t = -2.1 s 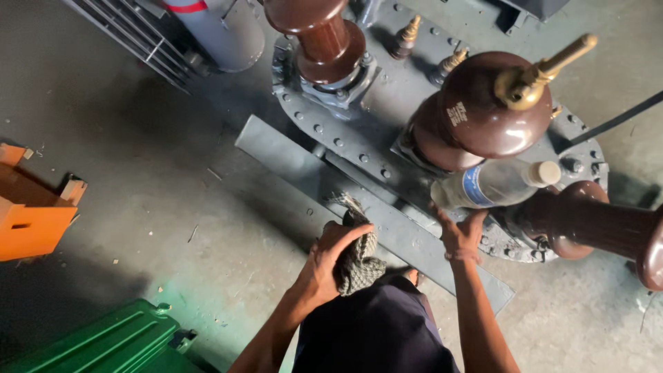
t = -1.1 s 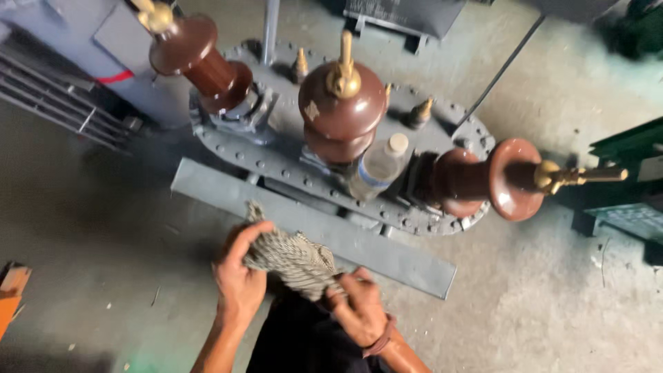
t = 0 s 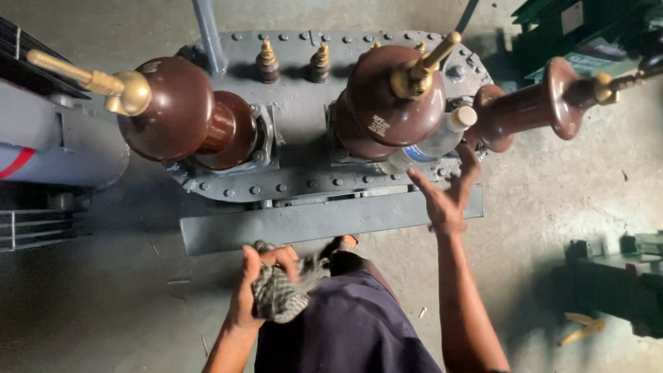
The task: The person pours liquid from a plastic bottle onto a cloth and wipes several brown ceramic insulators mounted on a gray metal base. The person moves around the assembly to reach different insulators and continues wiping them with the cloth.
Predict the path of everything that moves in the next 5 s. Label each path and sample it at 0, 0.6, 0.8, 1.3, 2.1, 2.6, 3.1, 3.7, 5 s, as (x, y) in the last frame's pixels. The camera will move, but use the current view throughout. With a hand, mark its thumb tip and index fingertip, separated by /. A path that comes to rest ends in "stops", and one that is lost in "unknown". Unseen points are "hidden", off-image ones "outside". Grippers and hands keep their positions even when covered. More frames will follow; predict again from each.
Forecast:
clear plastic bottle with blue label: (427, 147) (410, 251) (419, 261) (432, 235) (465, 250) (469, 248) (419, 253) (364, 268) (320, 294)
checkered cloth: (280, 288) (358, 245) (390, 245) (405, 210) (378, 214) (382, 224) (335, 253) (301, 276) (277, 271)
white bottle cap: (465, 117) (412, 254) (444, 252) (475, 228) (409, 185) (386, 171) stops
left hand: (260, 251)/(288, 269) (406, 262)/(413, 230) (437, 264)/(455, 239) (450, 239)/(453, 215) (393, 165)/(397, 152) (382, 229)/(371, 209) (312, 237)/(311, 237) (293, 272)/(289, 245) (260, 271)/(273, 242)
right hand: (412, 173)/(464, 147) (406, 287)/(403, 229) (406, 284)/(395, 241) (409, 261)/(428, 217) (438, 269)/(464, 235) (440, 266)/(460, 233) (401, 275)/(414, 225) (370, 282)/(378, 233) (371, 310)/(364, 229)

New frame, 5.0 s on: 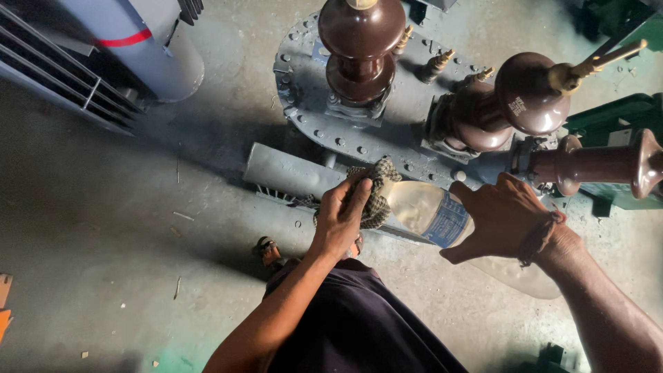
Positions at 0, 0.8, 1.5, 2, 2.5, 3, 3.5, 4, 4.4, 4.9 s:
clear plastic bottle with blue label: (427, 212) (422, 217) (396, 221) (433, 269) (473, 280) (466, 250) (490, 259) (517, 198) (473, 163) (485, 159)
checkered cloth: (373, 194) (371, 197) (368, 180) (354, 223) (329, 206) (416, 253) (413, 212) (383, 207) (332, 235) (304, 202)
white bottle cap: (459, 176) (459, 176) (459, 176) (459, 176) (460, 195) (461, 227) (507, 242) (514, 203) (496, 152) (516, 148)
left hand: (368, 183)/(373, 173) (366, 185)/(371, 178) (358, 193)/(365, 181) (374, 199)/(367, 196) (405, 188)/(405, 186) (431, 241)/(435, 226) (430, 266)/(446, 239) (379, 229)/(369, 187) (331, 233)/(331, 207) (300, 178)/(307, 169)
right hand: (447, 255)/(456, 192) (438, 260)/(456, 199) (379, 252)/(410, 201) (369, 289)/(402, 266) (394, 303)/(431, 282) (391, 285)/(422, 253) (403, 301)/(413, 256) (422, 215)/(447, 194) (421, 175)/(455, 166) (290, 238)/(295, 210)

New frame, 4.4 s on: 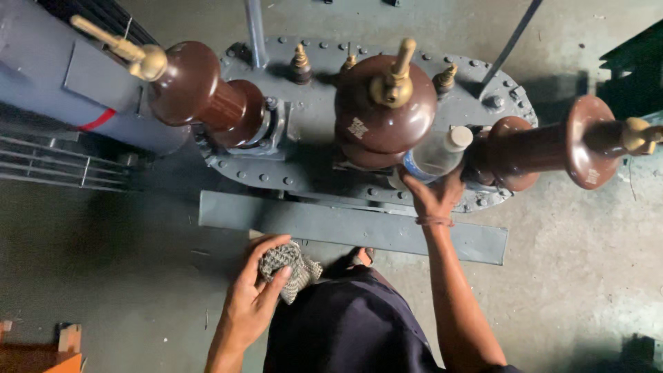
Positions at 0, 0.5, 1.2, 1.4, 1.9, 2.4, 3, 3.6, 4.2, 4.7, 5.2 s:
checkered cloth: (290, 269) (267, 235) (260, 175) (267, 193) (207, 155) (169, 138) (214, 208) (220, 194) (208, 180) (294, 163) (201, 200)
left hand: (287, 267)/(285, 238) (230, 220)/(240, 208) (253, 106)/(246, 53) (255, 89)/(242, 42) (225, 95)/(243, 86) (227, 74)/(247, 78) (257, 113)/(264, 88) (175, 120)/(167, 113) (257, 102)/(277, 96) (271, 122)/(293, 122) (229, 138)/(245, 130)
right hand: (404, 173)/(446, 153) (274, 269)/(278, 238) (251, 210)/(254, 176) (262, 205)/(265, 184) (201, 206)/(219, 177) (184, 200)/(195, 185) (233, 246)/(236, 227) (242, 251)/(244, 230) (200, 225)/(218, 202) (186, 216)/(197, 201) (183, 228)/(195, 222)

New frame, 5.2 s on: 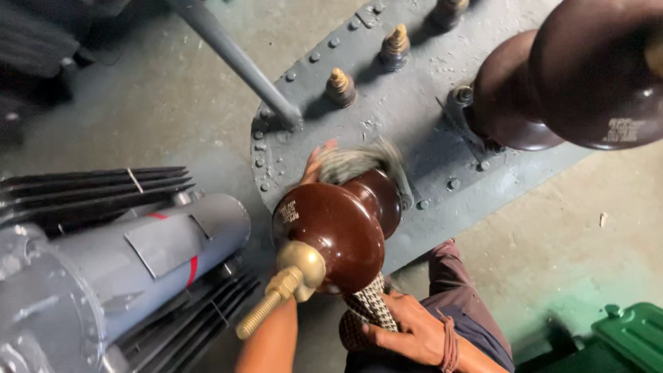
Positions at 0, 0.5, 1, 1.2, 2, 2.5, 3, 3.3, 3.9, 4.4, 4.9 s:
checkered cloth: (365, 295) (424, 253) (417, 264) (409, 249) (367, 284) (412, 242) (391, 272) (398, 258) (404, 222) (391, 127) (404, 185)
left hand: (332, 221)/(338, 200) (383, 213)/(380, 197) (344, 245)/(320, 251) (328, 193)/(290, 192) (317, 196)/(309, 179) (385, 173)/(376, 163) (337, 215)/(327, 177) (346, 172)/(319, 132) (315, 222)/(302, 208) (319, 164)/(313, 143) (378, 238)/(372, 237)
right hand: (371, 329)/(368, 312) (461, 310)/(444, 282) (477, 302)/(448, 281) (458, 291)/(435, 271) (391, 329)/(396, 302) (449, 310)/(439, 282) (445, 318)/(434, 292) (448, 267)/(431, 240) (460, 226)/(452, 210) (469, 191)/(483, 167) (274, 162)/(261, 140)

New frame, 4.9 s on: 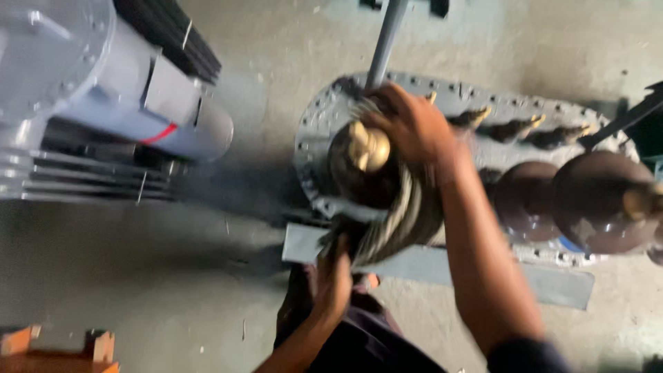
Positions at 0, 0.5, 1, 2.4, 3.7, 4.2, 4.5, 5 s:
clear plastic bottle with blue label: (580, 249) (580, 249) (580, 249) (580, 249) (580, 249) (580, 249) (580, 249) (642, 225)
checkered cloth: (406, 212) (413, 197) (395, 255) (315, 230) (358, 279) (441, 259) (479, 237) (550, 193)
left hand: (346, 237)/(336, 236) (369, 240)/(379, 249) (375, 263)/(370, 243) (300, 225)/(310, 225) (313, 274)/(330, 275) (471, 206)/(468, 208) (533, 182)/(549, 159) (547, 215)/(566, 179)
right hand: (361, 117)/(363, 98) (361, 112)/(350, 91) (397, 160)/(405, 130) (396, 220)/(419, 225) (422, 203)/(434, 208) (429, 310)/(431, 321) (459, 305)/(462, 313) (586, 235)/(641, 200)

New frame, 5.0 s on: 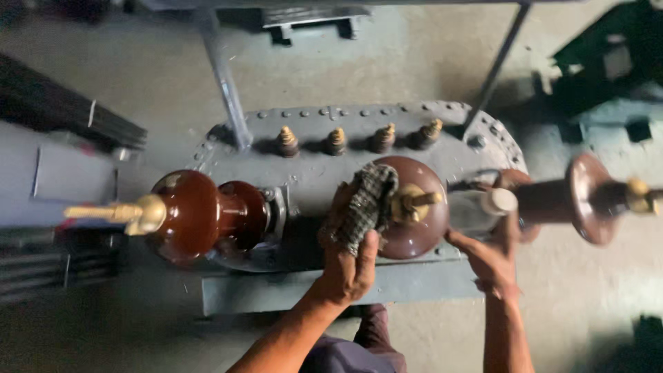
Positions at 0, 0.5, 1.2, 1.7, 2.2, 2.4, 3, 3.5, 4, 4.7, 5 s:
clear plastic bottle with blue label: (471, 210) (300, 108) (233, 137) (228, 137) (237, 137) stops
checkered cloth: (365, 205) (376, 227) (387, 204) (391, 240) (391, 200) (354, 231) (420, 190) (385, 225) (389, 274) (351, 243) (351, 242)
white bottle cap: (501, 201) (306, 64) (216, 113) (207, 108) stops
left hand: (368, 226)/(374, 189) (404, 240)/(392, 223) (418, 234)/(415, 205) (412, 274)/(402, 234) (436, 207)/(448, 181) (396, 249)/(401, 221) (427, 222)/(406, 197) (411, 231)/(414, 180) (406, 185)/(394, 171) (362, 165)/(386, 162) (365, 163)/(401, 164)
right hand: (447, 228)/(484, 183) (335, 139)/(312, 73) (247, 169)/(217, 103) (250, 167)/(221, 106) (351, 87)/(355, 38) (581, 130)/(586, 123) (529, 222)/(575, 211) (442, 290)/(464, 241) (378, 285)/(362, 277) (364, 304)/(347, 283) (343, 321)/(333, 303)

